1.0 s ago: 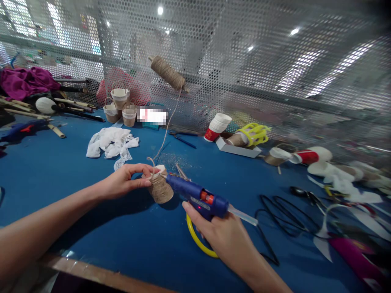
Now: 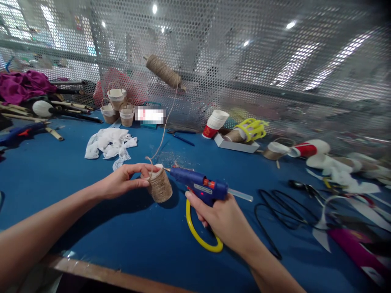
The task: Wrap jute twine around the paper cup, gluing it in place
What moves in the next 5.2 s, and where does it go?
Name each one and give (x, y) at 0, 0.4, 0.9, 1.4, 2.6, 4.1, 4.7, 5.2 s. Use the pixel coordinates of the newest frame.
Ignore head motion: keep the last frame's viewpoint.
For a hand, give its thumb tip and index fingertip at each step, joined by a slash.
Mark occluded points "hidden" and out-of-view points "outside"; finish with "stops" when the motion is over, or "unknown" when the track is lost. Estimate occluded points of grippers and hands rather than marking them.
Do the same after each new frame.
twine-wrapped paper cup: (160, 184) (160, 184) (159, 185) (159, 184) (158, 184) (154, 201) (151, 208) (149, 215)
blue hot glue gun: (202, 184) (198, 192) (200, 187) (198, 180) (208, 180) hidden (212, 175) (212, 175)
left hand: (149, 182)/(146, 183) (152, 180)/(146, 182) (151, 181)/(146, 183) (150, 182)/(145, 183) (151, 180)/(144, 182) (149, 190)/(146, 191) (148, 192)/(144, 191) (141, 194)/(137, 192)
right hand: (187, 192)/(197, 209) (187, 203)/(183, 208) (187, 198)/(186, 205) (185, 189)/(190, 202) (193, 189)/(197, 201) (167, 179)/(172, 186) (175, 189)/(176, 195) (172, 196)/(163, 192)

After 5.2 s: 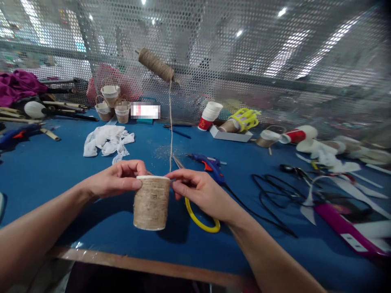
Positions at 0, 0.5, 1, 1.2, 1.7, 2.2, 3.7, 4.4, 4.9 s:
twine-wrapped paper cup: (152, 203) (147, 208) (154, 189) (152, 187) (155, 188) (157, 190) (144, 161) (176, 214) (171, 214)
left hand: (142, 183)/(139, 183) (138, 183)/(138, 182) (157, 185)/(158, 166) (162, 189)/(158, 164) (160, 194)/(160, 161) (160, 185)/(159, 184) (138, 157)/(138, 161) (161, 211)/(159, 211) (161, 204)/(158, 204)
right hand: (172, 184)/(163, 181) (170, 191)/(168, 192) (169, 182)/(168, 186) (168, 182)/(166, 184) (171, 182)/(169, 186) (167, 183)/(166, 189) (165, 183)/(161, 188) (158, 96)/(160, 98) (174, 125)/(169, 126)

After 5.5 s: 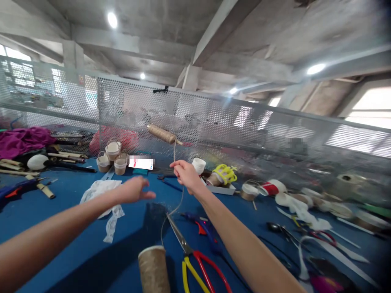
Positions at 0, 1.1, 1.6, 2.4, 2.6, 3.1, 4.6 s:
twine-wrapped paper cup: (154, 271) (154, 271) (154, 271) (154, 271) (154, 271) (154, 271) outside
spool of jute twine: (162, 133) (162, 133) (164, 135) (161, 133) (155, 133) stops
left hand: (155, 196)/(150, 192) (166, 135)/(169, 133) (166, 135)/(166, 133) (167, 140)/(167, 129) (163, 140)/(164, 134) (145, 156)/(143, 157) outside/(154, 292)

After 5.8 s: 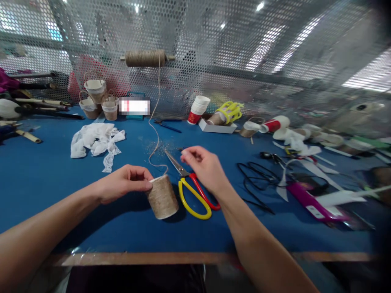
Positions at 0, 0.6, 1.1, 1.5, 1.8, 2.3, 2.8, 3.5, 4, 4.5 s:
twine-wrapped paper cup: (162, 197) (158, 187) (161, 178) (158, 172) stops
blue hot glue gun: hidden (197, 155) (205, 131) (196, 160) (189, 168) (188, 172) (186, 175) (193, 168) (199, 166) (197, 170)
left hand: (154, 185)/(152, 188) (150, 178)/(149, 180) (153, 170)/(151, 173) (149, 167)/(145, 171) (148, 169)/(146, 172) stops
right hand: (184, 152)/(183, 155) (198, 158)/(200, 157) (199, 146)/(201, 152) (183, 170)/(184, 174) (178, 181)/(174, 183) (181, 177)/(177, 184) (180, 179)/(178, 186) (185, 176)/(180, 180) stops

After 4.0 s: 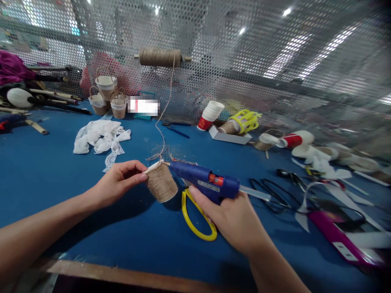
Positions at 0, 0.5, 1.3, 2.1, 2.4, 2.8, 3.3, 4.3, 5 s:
twine-wrapped paper cup: (161, 182) (161, 182) (162, 182) (159, 176) (158, 177) (160, 198) (159, 211) (155, 215) (157, 192)
blue hot glue gun: (208, 180) (206, 184) (208, 184) (221, 152) (210, 157) (209, 160) (207, 168) stops
left hand: (148, 177)/(147, 178) (148, 177)/(147, 179) (148, 177)/(147, 179) (145, 173)/(145, 175) (145, 173)/(145, 175) (148, 187)/(148, 189) (149, 195)/(149, 196) (144, 193)/(142, 195) (154, 192)/(159, 168)
right hand: (192, 187)/(187, 190) (191, 189)/(186, 192) (192, 190)/(191, 200) (212, 158)/(214, 164) (209, 158)/(206, 166) (191, 157)/(185, 157) (174, 178)/(178, 186) (172, 186)/(167, 188) (175, 179)/(176, 188)

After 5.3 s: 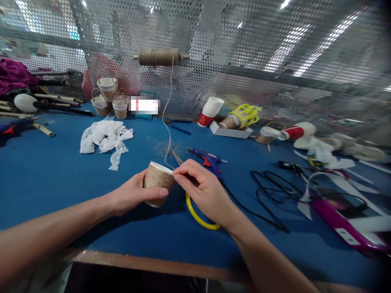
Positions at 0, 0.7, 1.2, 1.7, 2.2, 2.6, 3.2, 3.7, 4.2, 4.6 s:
twine-wrapped paper cup: (158, 184) (163, 184) (162, 187) (157, 181) (155, 184) (155, 187) (154, 184) (154, 183) (160, 174) (159, 174)
blue hot glue gun: (210, 159) (210, 159) (210, 159) (210, 159) (210, 159) (210, 159) (209, 159) (216, 140) (201, 178) (198, 184)
left hand: (169, 193)/(167, 179) (162, 180)/(163, 172) (161, 183)/(162, 186) (153, 171)/(150, 171) (152, 175)/(147, 175) (155, 181)/(149, 184) (153, 174)/(147, 176) (151, 174)/(146, 175) (153, 168)/(148, 169) (152, 168)/(148, 171)
right hand: (176, 174)/(174, 180) (175, 178)/(174, 184) (172, 180)/(170, 187) (195, 158)/(194, 152) (185, 160)/(176, 152) (158, 151)/(142, 147) (214, 161)/(216, 167) (210, 156)/(211, 153) (182, 187)/(184, 186) (181, 191)/(180, 187)

